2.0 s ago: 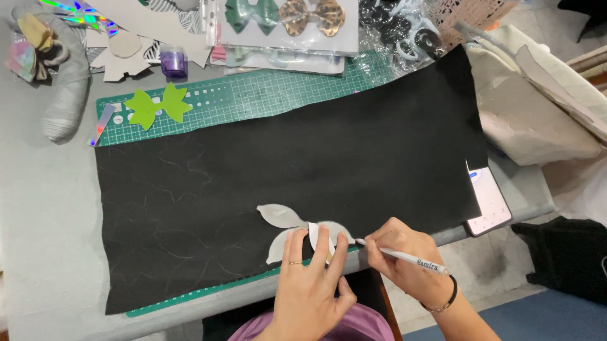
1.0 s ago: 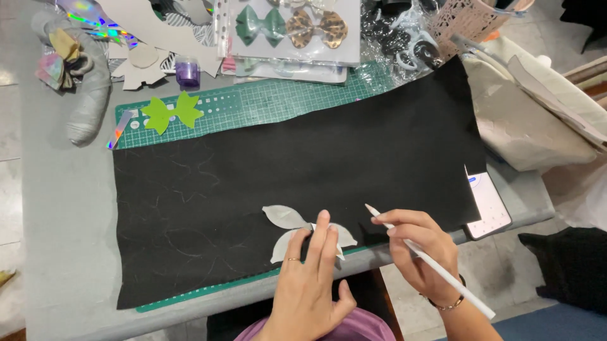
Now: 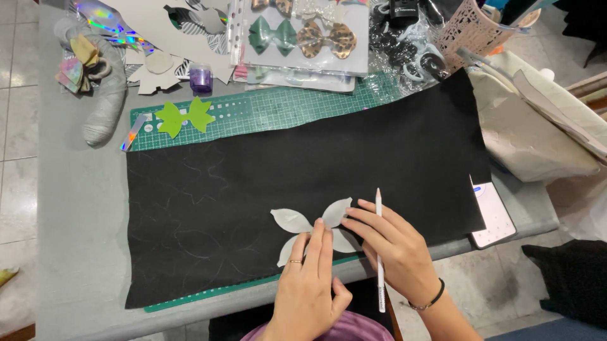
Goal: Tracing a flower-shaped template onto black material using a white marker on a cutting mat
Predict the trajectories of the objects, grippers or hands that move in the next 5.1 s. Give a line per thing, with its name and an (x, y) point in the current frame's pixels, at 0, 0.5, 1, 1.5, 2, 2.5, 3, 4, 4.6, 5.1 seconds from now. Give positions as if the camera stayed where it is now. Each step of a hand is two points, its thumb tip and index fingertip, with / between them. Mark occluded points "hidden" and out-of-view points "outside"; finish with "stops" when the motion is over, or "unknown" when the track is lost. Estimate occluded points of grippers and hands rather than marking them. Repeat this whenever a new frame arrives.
white marking pencil: (380, 250) (375, 243) (411, 227) (412, 194) (406, 200) (404, 203) (400, 209) (391, 215) (403, 201) (403, 199)
left hand: (335, 280)/(329, 231) (328, 246)/(329, 221) (330, 223)/(339, 214) (332, 211)/(341, 212) (338, 212)/(346, 207) stops
right hand: (366, 228)/(345, 221) (357, 224)/(341, 217) (392, 206)/(378, 194) (373, 190)/(386, 197) (367, 190)/(379, 197) (365, 193)/(377, 200) (359, 204)/(373, 211) (344, 215)/(360, 219) (365, 194)/(377, 203) (364, 188)/(377, 194)

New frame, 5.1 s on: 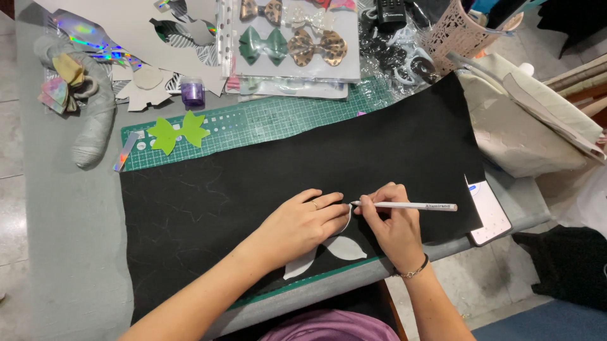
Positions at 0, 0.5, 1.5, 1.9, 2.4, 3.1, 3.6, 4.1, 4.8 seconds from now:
white marking pencil: (403, 206) (419, 209) (397, 179) (394, 185) (387, 195) (366, 204) (360, 209) (354, 209) (368, 243)
left hand: (337, 222)/(345, 218) (338, 222)/(345, 217) (356, 268)/(348, 228) (356, 270)/(348, 228) (358, 272)/(347, 225) (359, 277)/(345, 226) (359, 277)/(348, 233) (359, 280)/(349, 241) (339, 283)/(321, 240)
right hand: (364, 197)/(377, 202) (374, 192)/(386, 196) (363, 193)/(373, 188) (360, 194)/(371, 192) (353, 198)/(362, 198) (334, 215)/(342, 211) (326, 224)/(333, 222) (323, 230)/(333, 224) (356, 219)/(339, 224)

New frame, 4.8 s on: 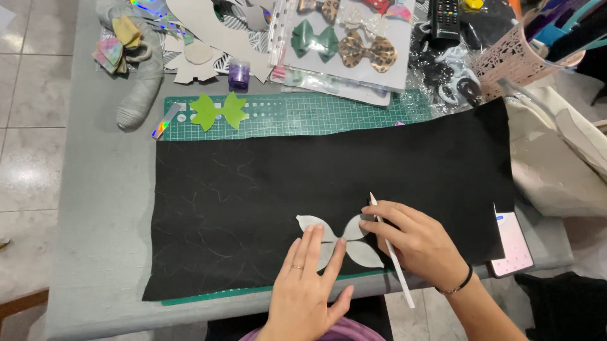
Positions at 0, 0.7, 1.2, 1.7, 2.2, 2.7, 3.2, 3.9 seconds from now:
white marking pencil: (392, 250) (398, 223) (392, 230) (390, 237) (383, 234) (372, 236) (348, 216) (346, 211)
left hand: (354, 284)/(345, 239) (344, 285)/(342, 240) (345, 287)/(342, 241) (342, 287)/(342, 241) (341, 289)/(343, 242) (339, 291)/(339, 250) (339, 290)/(339, 253) (342, 294)/(340, 256)
right hand: (382, 225)/(365, 226) (357, 228)/(373, 228) (353, 235)/(365, 234) (349, 238)/(359, 237) (343, 235)/(353, 234) (339, 232)/(346, 235) (321, 217)/(331, 221) (315, 217)/(328, 219)

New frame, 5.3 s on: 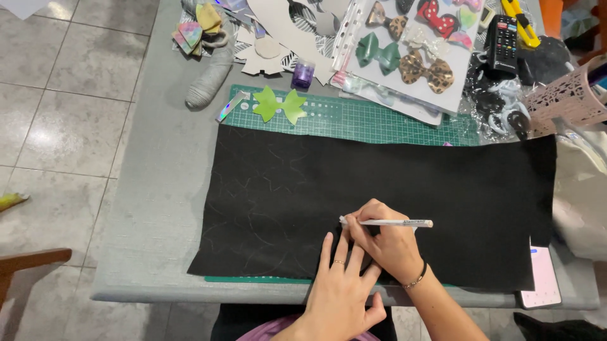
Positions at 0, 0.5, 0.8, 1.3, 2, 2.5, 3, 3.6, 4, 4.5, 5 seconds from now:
white marking pencil: (388, 223) (385, 219) (455, 233) (444, 244) (390, 249) (390, 251) (398, 254) (414, 252) (408, 251) (413, 252) (519, 285)
left hand: (376, 296)/(383, 256) (377, 296)/(379, 256) (377, 278)/(377, 242) (366, 228)/(370, 230) (358, 228)/(366, 229) (358, 232)/(365, 229) (356, 227)/(366, 229) (357, 227)/(366, 230) (358, 227)/(367, 229) (359, 226)/(366, 231) (353, 238)/(356, 216)
right hand: (350, 218)/(360, 222) (349, 218)/(361, 221) (404, 218)/(413, 211) (412, 238)/(426, 231) (361, 236)/(374, 237) (367, 237)/(378, 240) (370, 238)/(379, 240) (383, 241)/(398, 246) (376, 240)/(375, 246) (382, 241)/(390, 246) (487, 261)/(510, 265)

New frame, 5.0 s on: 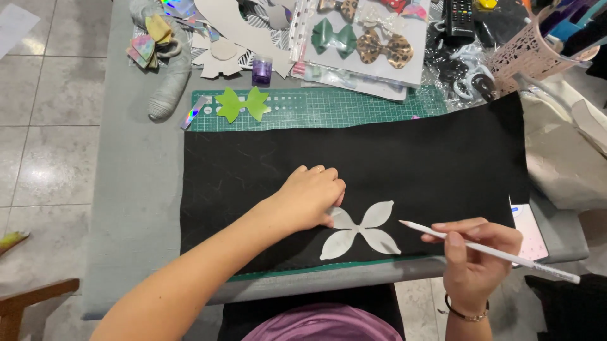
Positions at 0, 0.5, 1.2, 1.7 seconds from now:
white marking pencil: (487, 250) (492, 248) (400, 228) (396, 229)
white four-petal flower template: (358, 228) (328, 153) (321, 154) (321, 153)
left hand: (332, 228)/(332, 205) (306, 153)/(305, 155) (300, 154)/(299, 142) (300, 154)/(299, 142)
right hand: (455, 231)/(476, 232) (465, 234)/(475, 231) (369, 222)/(381, 227) (364, 224)/(378, 228)

